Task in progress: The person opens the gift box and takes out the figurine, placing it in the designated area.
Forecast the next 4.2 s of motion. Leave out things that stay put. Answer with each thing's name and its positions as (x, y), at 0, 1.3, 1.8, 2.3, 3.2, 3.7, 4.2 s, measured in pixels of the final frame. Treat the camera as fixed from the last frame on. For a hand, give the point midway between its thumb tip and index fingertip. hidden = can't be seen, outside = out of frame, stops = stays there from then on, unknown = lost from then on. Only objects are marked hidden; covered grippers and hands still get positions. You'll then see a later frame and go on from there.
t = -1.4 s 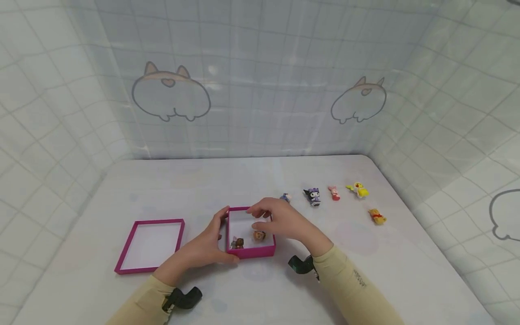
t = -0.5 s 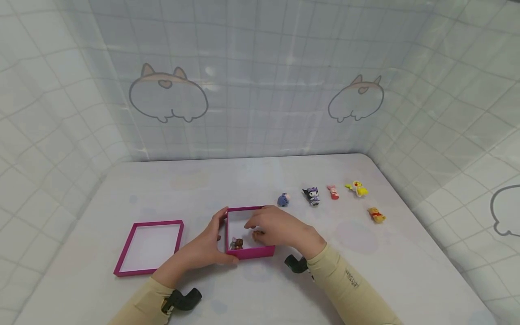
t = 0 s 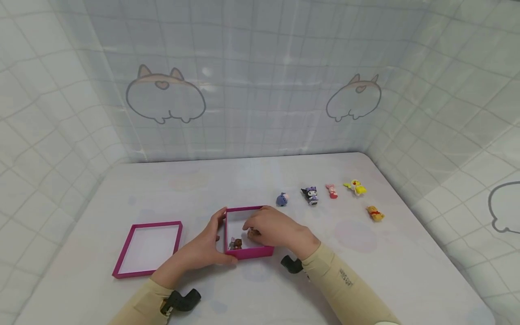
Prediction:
tan round-headed figurine: (254, 233) (251, 215) (259, 207) (288, 209) (337, 210) (343, 212) (346, 216)
right hand: (240, 237) (240, 220) (250, 211) (278, 214) (329, 212) (336, 213) (340, 218)

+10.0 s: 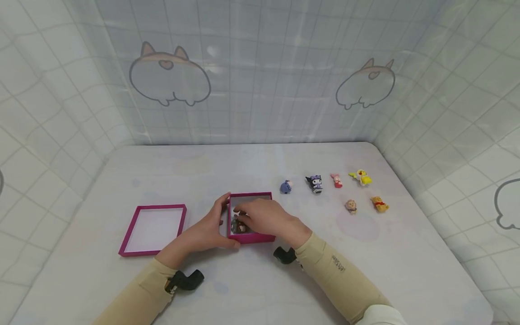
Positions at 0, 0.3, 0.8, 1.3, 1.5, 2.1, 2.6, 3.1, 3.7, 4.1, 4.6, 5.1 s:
brown squirrel figurine: (241, 225) (243, 220) (243, 219) (244, 215) (245, 211) (247, 208) (247, 203) (248, 200) (252, 199) (276, 200) (304, 202) (321, 201)
right hand: (229, 218) (231, 224) (232, 226) (233, 221) (232, 218) (234, 213) (232, 208) (234, 205) (239, 205) (261, 205) (288, 203) (307, 202)

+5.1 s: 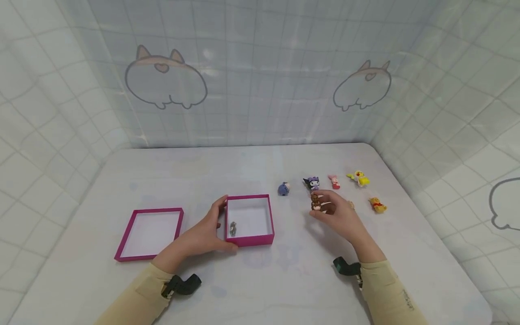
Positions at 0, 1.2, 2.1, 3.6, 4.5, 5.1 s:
brown squirrel figurine: (318, 203) (325, 210) stops
right hand: (305, 204) (313, 210) (315, 210) (232, 211) (226, 228) (226, 231)

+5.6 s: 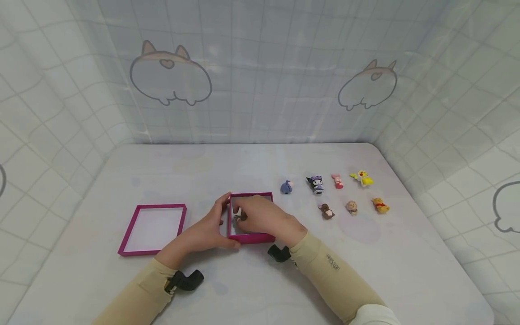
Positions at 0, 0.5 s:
small grey and white figurine: (239, 215) (251, 204)
right hand: (229, 220) (238, 208)

